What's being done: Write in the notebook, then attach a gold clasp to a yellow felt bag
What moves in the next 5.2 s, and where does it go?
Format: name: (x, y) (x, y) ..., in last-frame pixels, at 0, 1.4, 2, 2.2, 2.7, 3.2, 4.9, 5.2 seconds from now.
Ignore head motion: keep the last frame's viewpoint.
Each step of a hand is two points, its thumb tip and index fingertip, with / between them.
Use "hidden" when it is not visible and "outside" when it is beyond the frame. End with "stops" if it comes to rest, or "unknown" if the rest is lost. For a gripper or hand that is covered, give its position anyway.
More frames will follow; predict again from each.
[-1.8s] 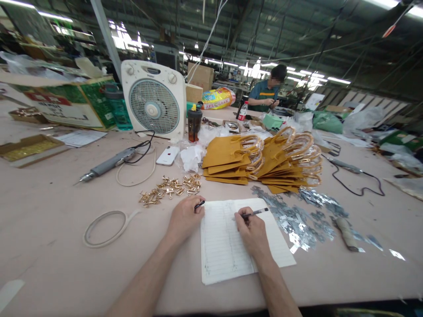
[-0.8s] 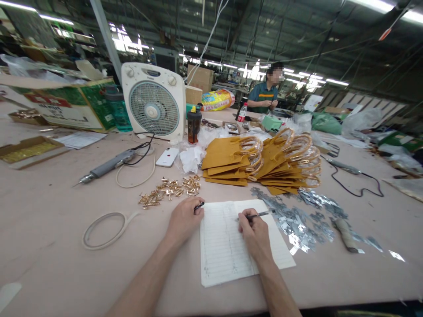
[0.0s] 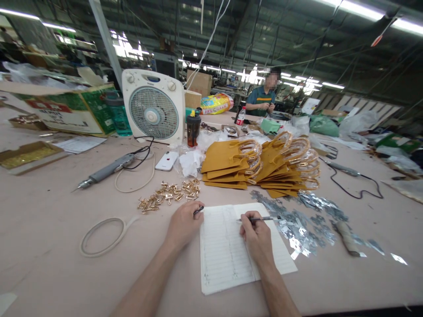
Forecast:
black ballpoint pen: (259, 219) (265, 220) (254, 219) (254, 218) (250, 219) (253, 219) (275, 223) (296, 245)
left hand: (198, 214)/(197, 220) (201, 213)/(197, 219) (200, 214)/(197, 220) (199, 214)/(196, 219) (198, 214)/(195, 220) (198, 214)/(196, 220) (193, 196)/(197, 201) (183, 205)/(188, 206)
right hand: (243, 215)/(243, 221) (249, 213)/(247, 218) (238, 216)/(240, 225) (238, 217)/(239, 225) (236, 219)/(238, 227) (238, 217)/(240, 227) (268, 212)/(259, 211) (286, 233)/(278, 229)

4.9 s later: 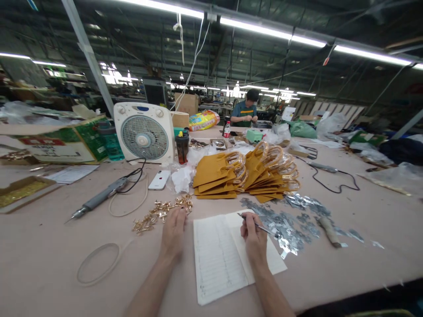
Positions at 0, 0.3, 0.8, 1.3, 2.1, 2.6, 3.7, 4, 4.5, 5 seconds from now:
black ballpoint pen: (256, 225) (273, 241) (273, 279) (269, 280) (271, 280) (269, 277) (265, 284) (254, 285) (244, 282) (248, 283)
small pen cap: hidden hidden (216, 253) (224, 259) (230, 265) (228, 265) (239, 273) (232, 273) (225, 272) (233, 274)
left hand: (183, 211)/(187, 216) (174, 220)/(179, 221) (220, 258)/(226, 253) (231, 261)/(230, 254) (232, 260)/(227, 251) (232, 261)/(230, 264) (232, 262)/(235, 264) (220, 258)/(226, 268) (214, 259)/(222, 270) (225, 260)/(233, 273)
right hand: (249, 216)/(243, 217) (263, 232)/(259, 230) (265, 270)/(258, 263) (266, 272)/(257, 273) (267, 270)/(259, 273) (264, 271)/(257, 270) (255, 284)/(249, 276) (259, 292)/(245, 276) (241, 287)/(233, 276) (242, 287)/(232, 283)

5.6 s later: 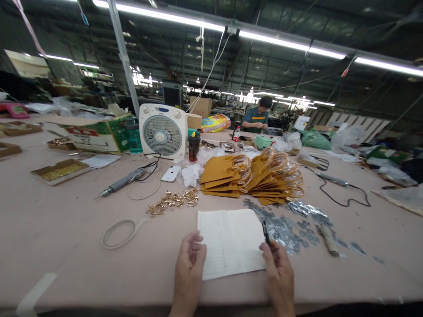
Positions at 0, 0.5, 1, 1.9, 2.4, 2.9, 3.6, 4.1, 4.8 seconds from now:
black ballpoint pen: (268, 240) (255, 241) (256, 242) (256, 241) (256, 244) (258, 243) (269, 219) (259, 203) (251, 213)
small pen cap: (264, 227) (247, 231) (246, 231) (247, 231) (246, 232) (247, 233) (263, 206) (255, 191) (250, 202)
open white lined notebook: (233, 243) (233, 243) (233, 243) (233, 236) (236, 234) (236, 228) (237, 230) (232, 230) (226, 230)
left hand: (204, 242)/(198, 235) (200, 242)/(187, 231) (206, 251)/(196, 235) (207, 249)/(197, 233) (233, 254)/(225, 243) (220, 233)/(220, 229) (243, 241)/(236, 231) unknown
right hand: (264, 246)/(264, 241) (258, 247)/(256, 242) (259, 247)/(256, 241) (259, 246)/(257, 241) (258, 247)/(256, 242) (260, 249)/(256, 243) (271, 223)/(263, 214) (259, 208)/(256, 202) (249, 217)/(249, 210)

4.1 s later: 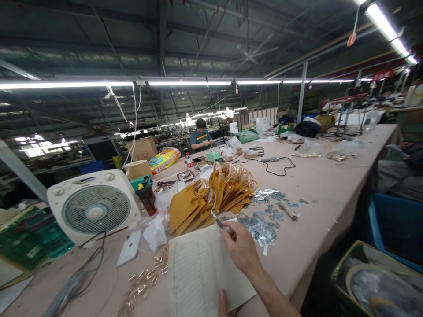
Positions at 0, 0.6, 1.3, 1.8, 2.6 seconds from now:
black ballpoint pen: (223, 226) (222, 240) (218, 241) (218, 244) (215, 248)
small pen cap: (215, 217) (217, 230) (214, 232) (215, 235) (211, 238)
right hand: (224, 232)/(220, 226) (222, 245)/(219, 238) (219, 250)/(219, 241) (218, 252)/(220, 243) (221, 267)/(221, 255)

